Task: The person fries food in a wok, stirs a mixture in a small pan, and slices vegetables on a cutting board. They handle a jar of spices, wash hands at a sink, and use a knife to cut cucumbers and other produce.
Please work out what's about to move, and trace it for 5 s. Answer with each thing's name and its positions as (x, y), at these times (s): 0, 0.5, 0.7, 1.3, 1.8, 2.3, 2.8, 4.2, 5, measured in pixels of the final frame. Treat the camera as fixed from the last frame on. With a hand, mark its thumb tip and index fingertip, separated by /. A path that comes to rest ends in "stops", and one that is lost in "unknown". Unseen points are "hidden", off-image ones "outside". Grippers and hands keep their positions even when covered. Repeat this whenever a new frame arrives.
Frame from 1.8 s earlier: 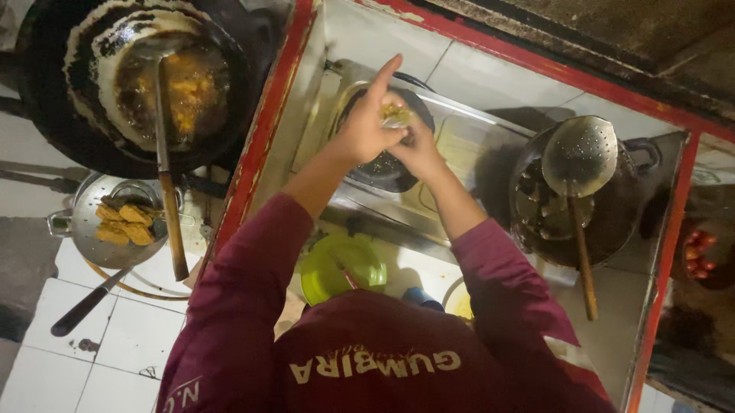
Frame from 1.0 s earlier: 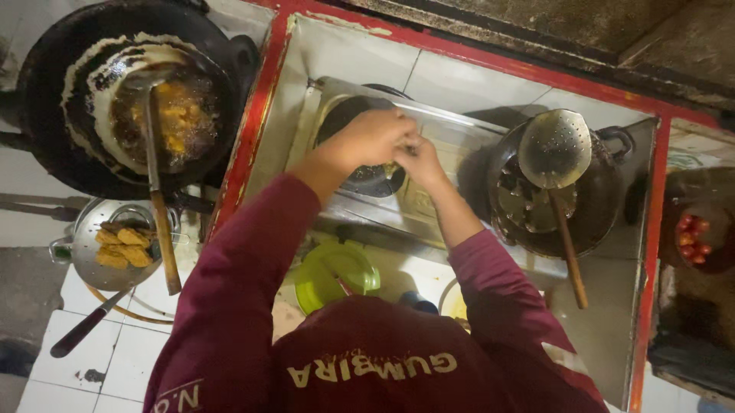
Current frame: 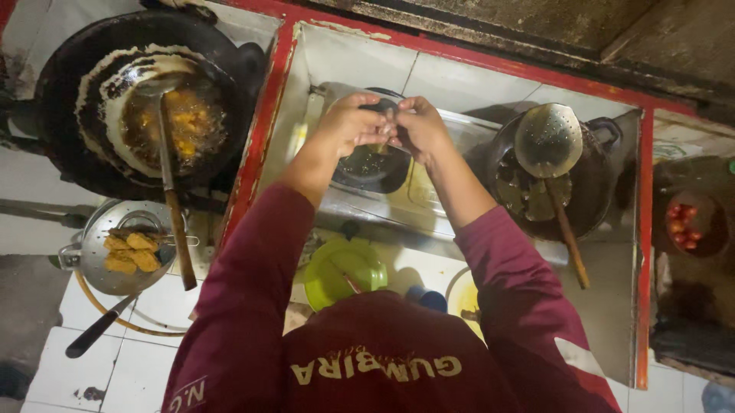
small plastic bag of green sauce: (384, 133) (374, 139) (384, 122) (392, 137) (412, 166) (489, 202) (602, 336) outside outside
left hand: (380, 119)/(377, 100) (381, 114)/(369, 85) (388, 99)/(379, 69) (408, 170)/(404, 150) (422, 190)/(417, 164) (477, 228)/(467, 198) (597, 342)/(600, 317) outside outside
right hand: (393, 117)/(401, 105) (398, 115)/(408, 97) (406, 97)/(417, 81) (430, 92)/(444, 76) (427, 155)/(438, 130) (531, 180)/(564, 163) (648, 354)/(654, 356) outside outside

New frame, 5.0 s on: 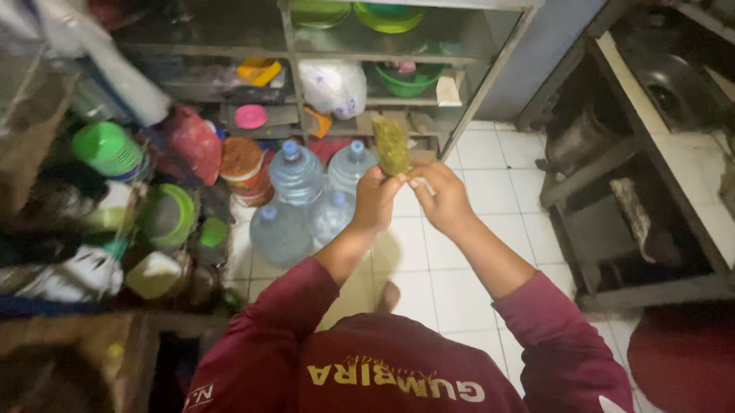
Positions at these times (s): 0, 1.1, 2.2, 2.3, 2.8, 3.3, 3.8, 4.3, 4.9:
small plastic bag of green sauce: (390, 147) outside outside outside outside hidden hidden hidden hidden
left hand: (401, 178)/(404, 174) outside outside outside outside (609, 43)/(612, 38) outside/(724, 59) (692, 71)/(687, 78) (682, 94)/(677, 100)
right hand: (411, 183)/(410, 176) outside outside outside outside (714, 71)/(701, 73) (723, 102)/(713, 103) (707, 79)/(698, 72) (681, 82)/(681, 88)

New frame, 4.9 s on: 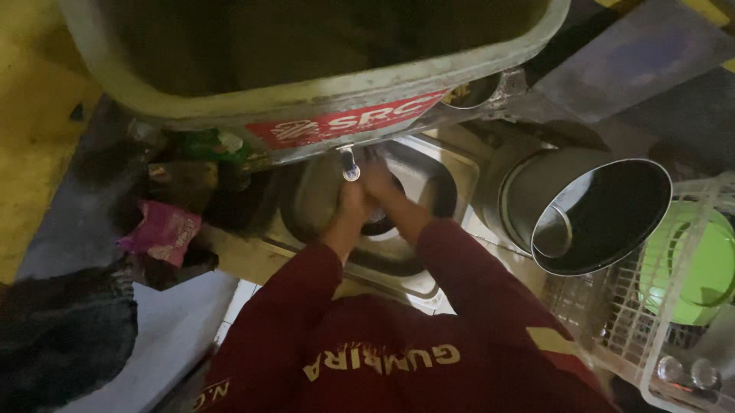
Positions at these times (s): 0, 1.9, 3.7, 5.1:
left hand: (357, 160)/(362, 167) (398, 180)/(390, 177) outside outside
right hand: (341, 161)/(348, 149) (426, 183)/(427, 161) (146, 386)/(97, 370) outside

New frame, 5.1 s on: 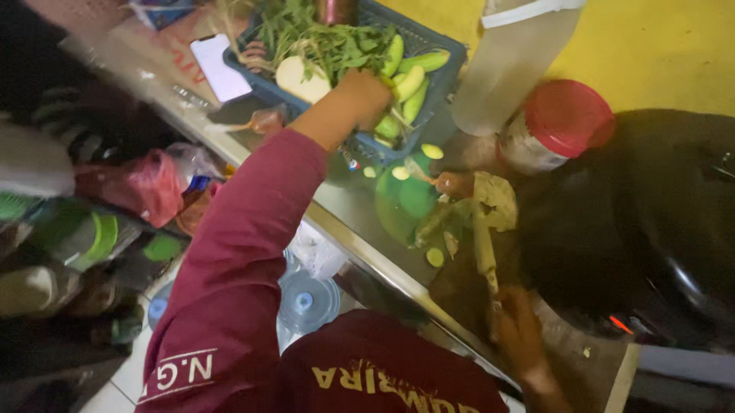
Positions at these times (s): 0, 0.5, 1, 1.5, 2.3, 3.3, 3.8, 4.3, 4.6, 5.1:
kitchen knife: (486, 258) (427, 248) (436, 259) (410, 246) (375, 229) (404, 243) (394, 236) (393, 229) (390, 235) (390, 243)
green cucumber: hidden (365, 65) (379, 219) (373, 229) (331, 147) (371, 225) (371, 231) (367, 229) (368, 232) (368, 236)
small blue candy packet: (351, 163) (351, 163) (351, 163) (351, 163) (350, 165) (397, 197) (403, 192) stops
left hand: (365, 120)/(376, 109) (357, 76)/(363, 37) (373, 254)/(374, 221) (372, 230)/(383, 196) (329, 142)/(317, 109) (375, 226)/(382, 191) (375, 231)/(381, 196) (371, 224)/(377, 196) (374, 227)/(378, 198) (374, 231)/(375, 207)
right hand: (501, 306)/(495, 298) (417, 287)/(429, 247) (435, 305)/(449, 263) (410, 293)/(419, 252) (378, 267)/(382, 226) (402, 283)/(413, 243) (392, 252)/(394, 216) (400, 274)/(401, 233) (393, 257)/(389, 217) (392, 265)/(392, 226)

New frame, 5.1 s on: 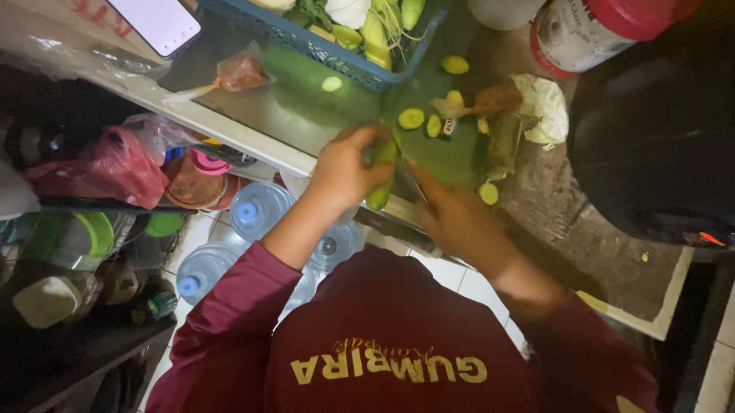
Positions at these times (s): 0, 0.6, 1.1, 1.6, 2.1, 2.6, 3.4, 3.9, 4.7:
kitchen knife: (411, 180) (406, 174) (401, 163) (398, 159) (396, 160) (400, 164) (393, 163) (399, 173) (398, 180)
green cucumber: (381, 174) (381, 168) (378, 169) (373, 153) (369, 150) (373, 151) (370, 154) (373, 156) hidden
left hand: (387, 168)/(381, 138) (387, 154)/(383, 129) (386, 157)/(380, 133) (383, 161)/(375, 133) (379, 155)/(371, 132) (377, 164)/(371, 137) (381, 160)/(373, 142) (379, 169)/(373, 149) (483, 87)/(491, 75)
right hand: (418, 204)/(410, 159) (412, 196)/(404, 149) (418, 211)/(411, 165) (419, 213)/(412, 165) (421, 212)/(412, 165) (419, 208)/(408, 163) (409, 211)/(401, 165) (419, 228)/(412, 179) (401, 200)/(393, 170)

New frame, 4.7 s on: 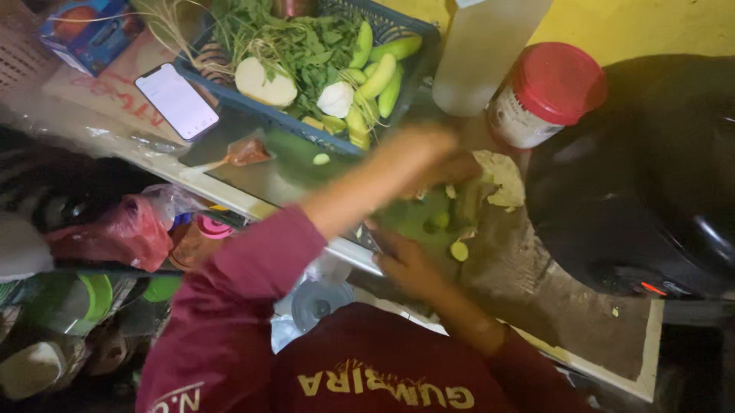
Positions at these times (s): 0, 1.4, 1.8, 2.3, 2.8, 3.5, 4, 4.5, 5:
kitchen knife: (372, 237) (364, 225) (365, 228) (364, 234) (360, 232) (357, 226) (357, 236) stops
pale yellow-green cucumber: (378, 77) (343, 222) (345, 222) (348, 219) (344, 211) (342, 214) stops
left hand: (438, 159)/(444, 149) (348, 215)/(342, 191) (350, 216)/(344, 191) (350, 221)/(344, 195) (346, 213)/(342, 190) (345, 223)/(339, 199) (345, 225)/(336, 201) stops
right hand: (375, 255)/(368, 229) (377, 268)/(375, 225) (370, 252)/(365, 212) (367, 254)/(361, 214) (369, 255)/(360, 212) (372, 257)/(361, 215) (364, 256)/(352, 213) stops

